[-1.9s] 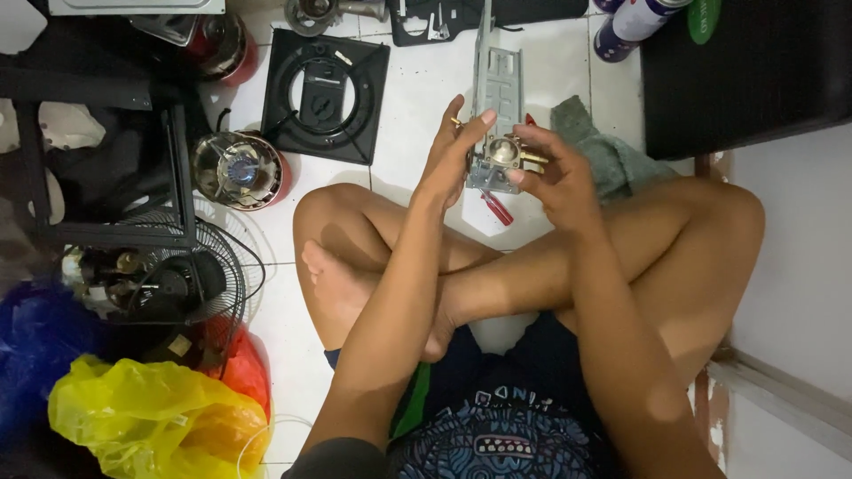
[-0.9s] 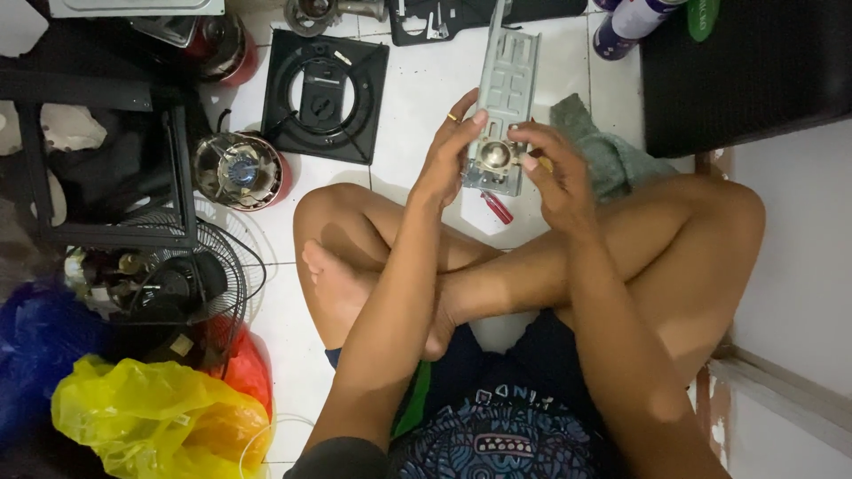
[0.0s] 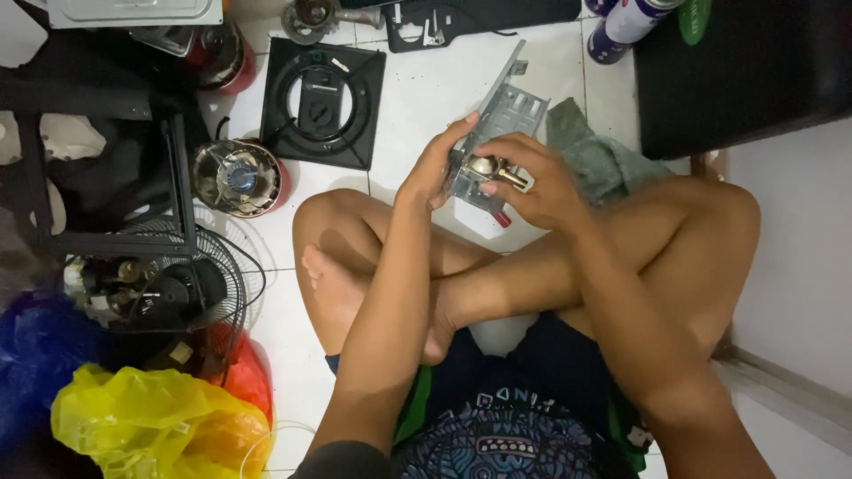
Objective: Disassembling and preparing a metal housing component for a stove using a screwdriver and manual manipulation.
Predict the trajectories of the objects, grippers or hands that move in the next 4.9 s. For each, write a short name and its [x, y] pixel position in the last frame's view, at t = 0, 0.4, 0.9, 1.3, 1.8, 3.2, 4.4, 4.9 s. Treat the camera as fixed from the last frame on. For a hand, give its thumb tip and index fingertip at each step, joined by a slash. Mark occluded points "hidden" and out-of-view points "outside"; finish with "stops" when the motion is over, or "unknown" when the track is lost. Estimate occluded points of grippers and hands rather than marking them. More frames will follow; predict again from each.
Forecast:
silver metal housing bracket: [498, 136] [499, 137] [492, 129] [484, 123] [469, 117] [458, 115] [477, 105] [453, 113]
metal gas valve regulator: [483, 168] [483, 168] [478, 168] [473, 163] [469, 156] [458, 158] hidden hidden
left hand: [469, 113]/[480, 129] [469, 113]/[480, 132] [469, 112]/[477, 127] [465, 107]/[468, 110] [461, 103]/[432, 109] [455, 97]/[422, 120] [524, 201]/[522, 199] [507, 167]/[495, 137]
right hand: [482, 185]/[477, 152] [482, 186]/[476, 154] [478, 188]/[471, 154] [487, 189]/[471, 148] [468, 200]/[471, 139] [460, 168]/[465, 139] [544, 124]/[548, 124] [529, 129]/[531, 133]

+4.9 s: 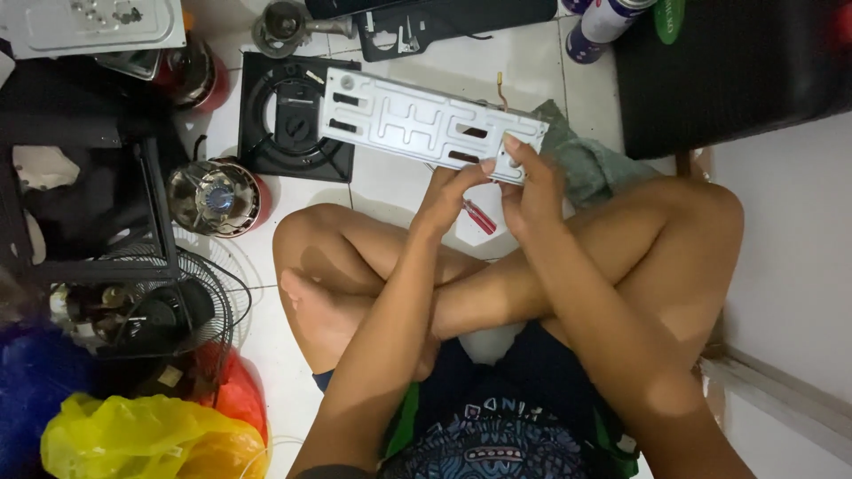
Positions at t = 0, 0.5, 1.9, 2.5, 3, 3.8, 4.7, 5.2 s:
silver metal housing bracket: [433, 125] [419, 122] [416, 132] [404, 130] stops
left hand: [490, 177]/[478, 145] [491, 165]/[477, 149] [490, 155]/[468, 150] [477, 154]/[456, 134] [479, 156]/[459, 136] [481, 153]/[456, 136] [476, 152]/[460, 141] [476, 159]/[473, 154]
right hand: [509, 138]/[513, 141] [492, 143]/[501, 139] [498, 146]/[499, 149] [486, 147]/[489, 135] [487, 148]/[494, 145] [482, 146]/[490, 145] [483, 147]/[486, 147] [482, 147]/[486, 152]

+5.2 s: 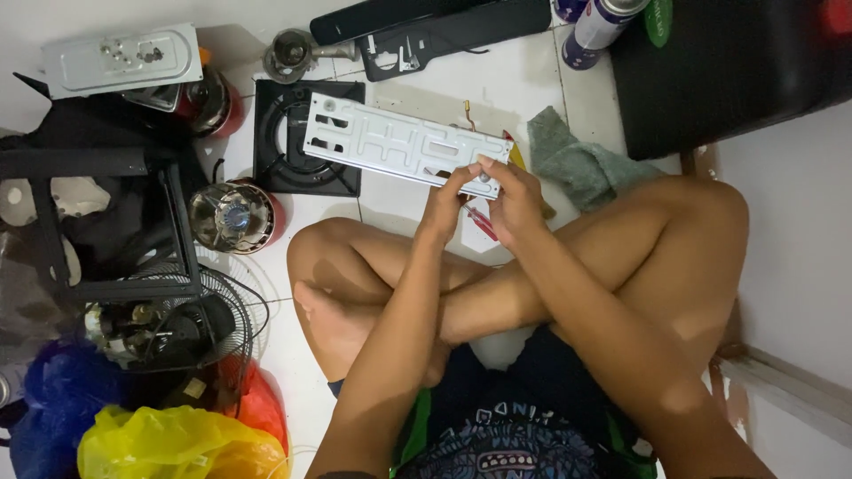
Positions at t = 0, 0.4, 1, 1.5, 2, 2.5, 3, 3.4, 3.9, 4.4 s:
silver metal housing bracket: [407, 144] [407, 145] [407, 141] [408, 136] [402, 139] [402, 138] [394, 140] [385, 135] [387, 133] [390, 130]
left hand: [479, 168]/[478, 164] [482, 169]/[465, 153] [480, 168]/[467, 157] [482, 167]/[463, 157] [481, 160]/[465, 147] [479, 167]/[456, 151] [476, 168]/[454, 145] stops
right hand: [484, 157]/[489, 161] [484, 159]/[490, 159] [490, 157]/[491, 160] [484, 158]/[491, 161] [477, 156]/[490, 157] [497, 151]/[497, 157] [514, 141]/[497, 138] [511, 149]/[491, 132] [499, 158]/[490, 143] [520, 145]/[488, 133]

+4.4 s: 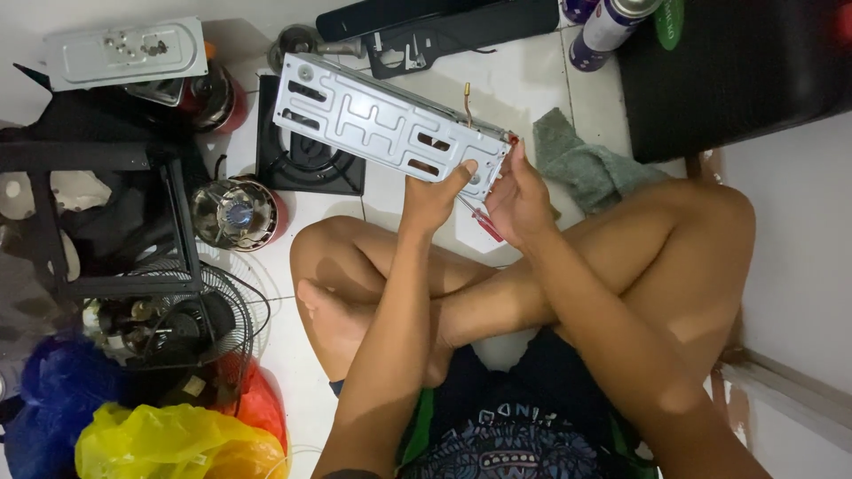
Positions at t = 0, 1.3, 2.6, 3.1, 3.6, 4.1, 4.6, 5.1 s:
left hand: [468, 170]/[454, 141] [469, 163]/[448, 141] [472, 163]/[451, 140] [470, 163]/[457, 146] [472, 165]/[455, 145] [479, 166]/[453, 140] [478, 165]/[456, 142] [465, 155]/[438, 134]
right hand: [523, 143]/[490, 130] [520, 144]/[488, 141] [518, 142]/[494, 141] [515, 150]/[495, 147] [513, 152]/[495, 141] [515, 156]/[497, 142] [515, 155]/[496, 146] [528, 140]/[493, 131]

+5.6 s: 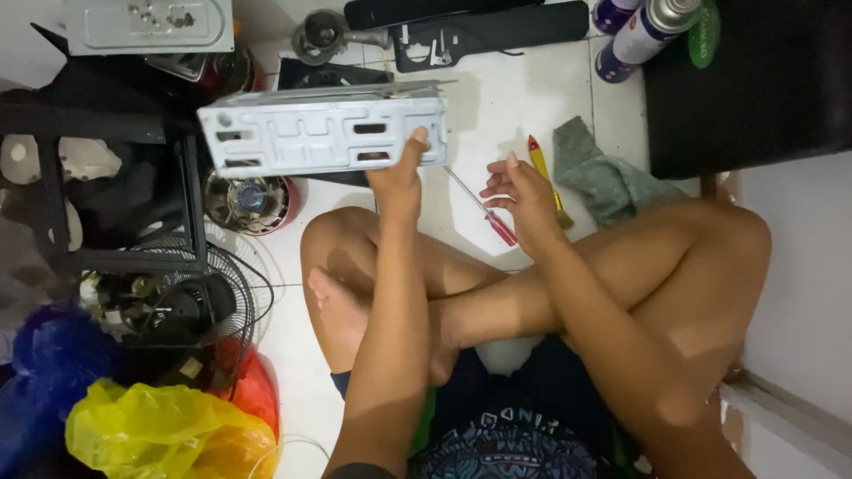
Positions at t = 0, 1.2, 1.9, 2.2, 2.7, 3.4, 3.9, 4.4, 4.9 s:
silver metal housing bracket: [326, 130] [299, 134] [312, 142] [365, 130] [385, 117] stops
left hand: [422, 140]/[391, 120] [384, 115]/[345, 109] [400, 128]/[371, 117] [455, 137]/[429, 116] [474, 139]/[452, 119] stops
right hand: [517, 155]/[491, 167] [368, 165]/[372, 156] [417, 167]/[425, 153] [510, 134]/[510, 136] [485, 126]/[486, 129] [485, 127]/[487, 130] [489, 125]/[497, 131] [486, 125]/[490, 130] [486, 126]/[485, 126]

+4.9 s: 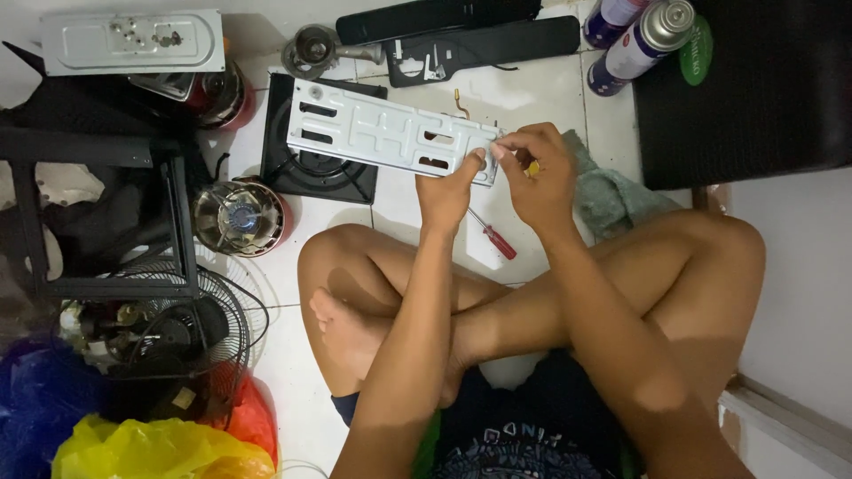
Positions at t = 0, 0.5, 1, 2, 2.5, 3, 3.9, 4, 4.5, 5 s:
silver metal housing bracket: [393, 132] [392, 131] [391, 131] [367, 144] [387, 144] stops
red-handled screwdriver: [482, 224] [482, 224] [482, 224] [553, 180] [597, 155] [588, 159] [595, 148] [595, 147] [591, 156] [531, 155]
small screw: [490, 145] [488, 148] [488, 145] [459, 136] [489, 149] [492, 150] [487, 148] [487, 149] [490, 149] [495, 155]
left hand: [482, 156]/[462, 136] [483, 158]/[460, 134] [484, 156]/[453, 137] [451, 141]/[422, 127] [463, 153]/[442, 133] [474, 147]/[438, 129] [467, 155]/[447, 135] [466, 154]/[446, 136] [469, 153]/[457, 142] [475, 153]/[441, 133]
right hand: [496, 145]/[496, 145] [493, 148]/[495, 148] [503, 144]/[494, 143] [555, 180]/[565, 165] [640, 164]/[676, 143] [627, 169]/[659, 141] [642, 146]/[674, 127] [647, 144]/[673, 125] [613, 153]/[662, 145] [542, 164]/[536, 139]

